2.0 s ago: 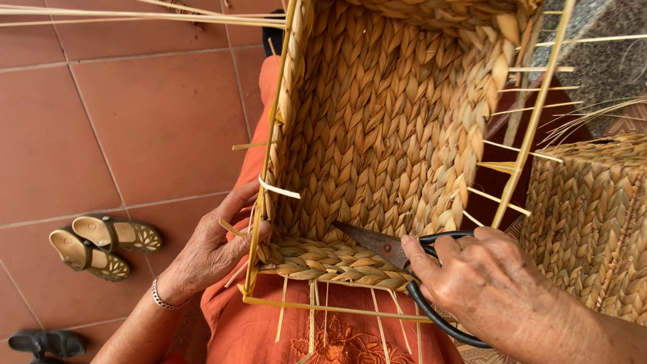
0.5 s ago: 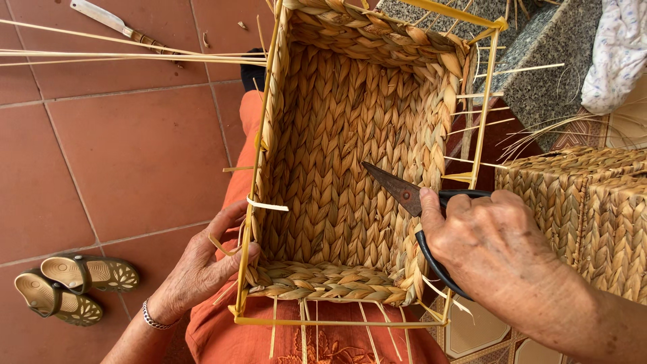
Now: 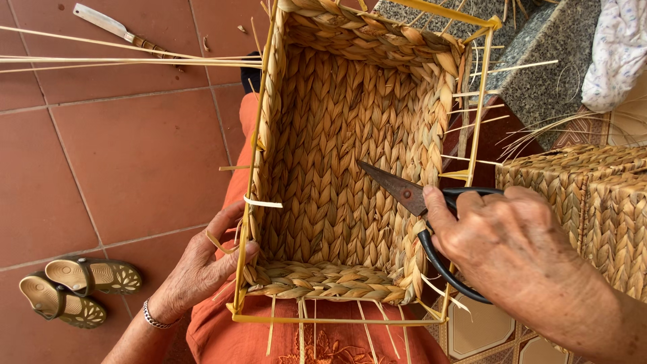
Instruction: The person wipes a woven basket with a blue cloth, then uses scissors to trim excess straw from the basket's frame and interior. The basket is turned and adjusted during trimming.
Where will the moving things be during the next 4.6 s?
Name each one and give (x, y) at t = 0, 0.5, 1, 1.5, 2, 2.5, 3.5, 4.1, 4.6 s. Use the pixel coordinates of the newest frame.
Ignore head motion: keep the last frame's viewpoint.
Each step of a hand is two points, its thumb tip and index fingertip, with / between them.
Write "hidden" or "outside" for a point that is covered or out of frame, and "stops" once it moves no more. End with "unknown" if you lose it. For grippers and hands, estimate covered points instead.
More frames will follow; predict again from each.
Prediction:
woven straw basket with yellow frame: (354, 157) (354, 156) (353, 157) (352, 159) (348, 168) (348, 168) (328, 171) stops
black-handled scissors: (425, 205) (423, 204) (421, 209) (424, 212) (439, 141) (421, 146) (414, 150) (411, 144) (404, 143)
left hand: (254, 247)/(251, 205) (254, 246)/(251, 205) (254, 246)/(251, 205) (253, 245)/(252, 205) (207, 226)/(215, 185) (342, 93)/(343, 83) (348, 97)/(336, 85) (342, 97)/(338, 88) (331, 107)/(342, 94)
right hand: (471, 218)/(435, 186) (450, 222)/(429, 184) (455, 221)/(427, 189) (454, 227)/(434, 192) (447, 178)/(457, 122) (431, 167)/(441, 114) (420, 179)/(425, 127) (415, 172)/(437, 134) (407, 169)/(429, 138)

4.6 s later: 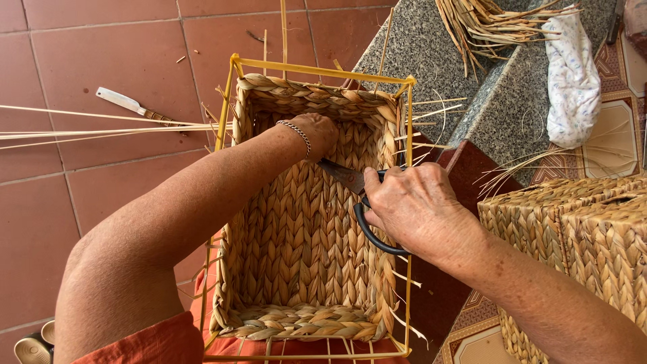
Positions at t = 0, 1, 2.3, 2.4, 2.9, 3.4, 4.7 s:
black-handled scissors: (365, 187) (361, 191) (359, 189) (362, 193) (376, 202) (346, 181) (324, 173)
left hand: (310, 160)/(320, 148) (311, 158)/(321, 151) (310, 158)/(315, 151) (311, 156)/(314, 151) (296, 115)/(292, 123) (171, 98)/(162, 93) (229, 130)/(252, 132)
right hand: (370, 210)/(386, 182) (386, 196)/(368, 172) (362, 206)/(385, 194) (368, 205)/(389, 192) (389, 220)/(389, 179) (376, 185)/(356, 160) (340, 195)/(336, 155)

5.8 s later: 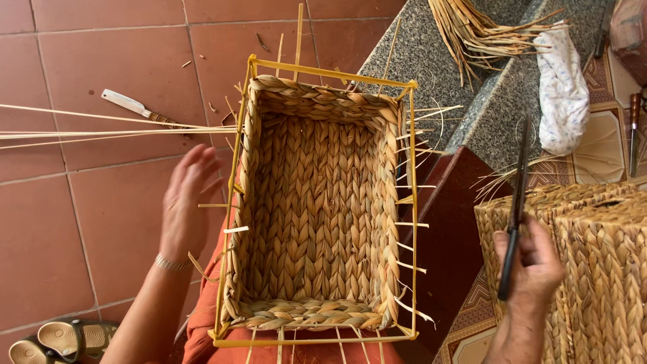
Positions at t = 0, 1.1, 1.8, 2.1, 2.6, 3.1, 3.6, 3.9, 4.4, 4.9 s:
woven straw basket with yellow frame: (316, 205) (268, 201) (243, 65) (230, 70) (282, 100) (307, 121) (333, 132) (324, 149) (278, 182) (267, 171)
black-handled scissors: (516, 217) (434, 272) (459, 289) stops
left hand: (194, 167)/(201, 146) (291, 311)/(284, 309) outside (88, 124)/(119, 107) (183, 142)/(200, 129) (189, 148)/(216, 139) (235, 162)/(254, 156) (234, 177)/(234, 152) (199, 197)/(201, 178) (183, 183)/(182, 172)
right hand: (500, 232)/(518, 216) (422, 261)/(435, 259) (423, 86)/(388, 68) (406, 87)/(385, 68) (428, 116)/(426, 85) (447, 159)/(446, 128) (451, 182)/(453, 162) (445, 208)/(438, 186) (370, 241)/(382, 229) (366, 219)/(378, 208)

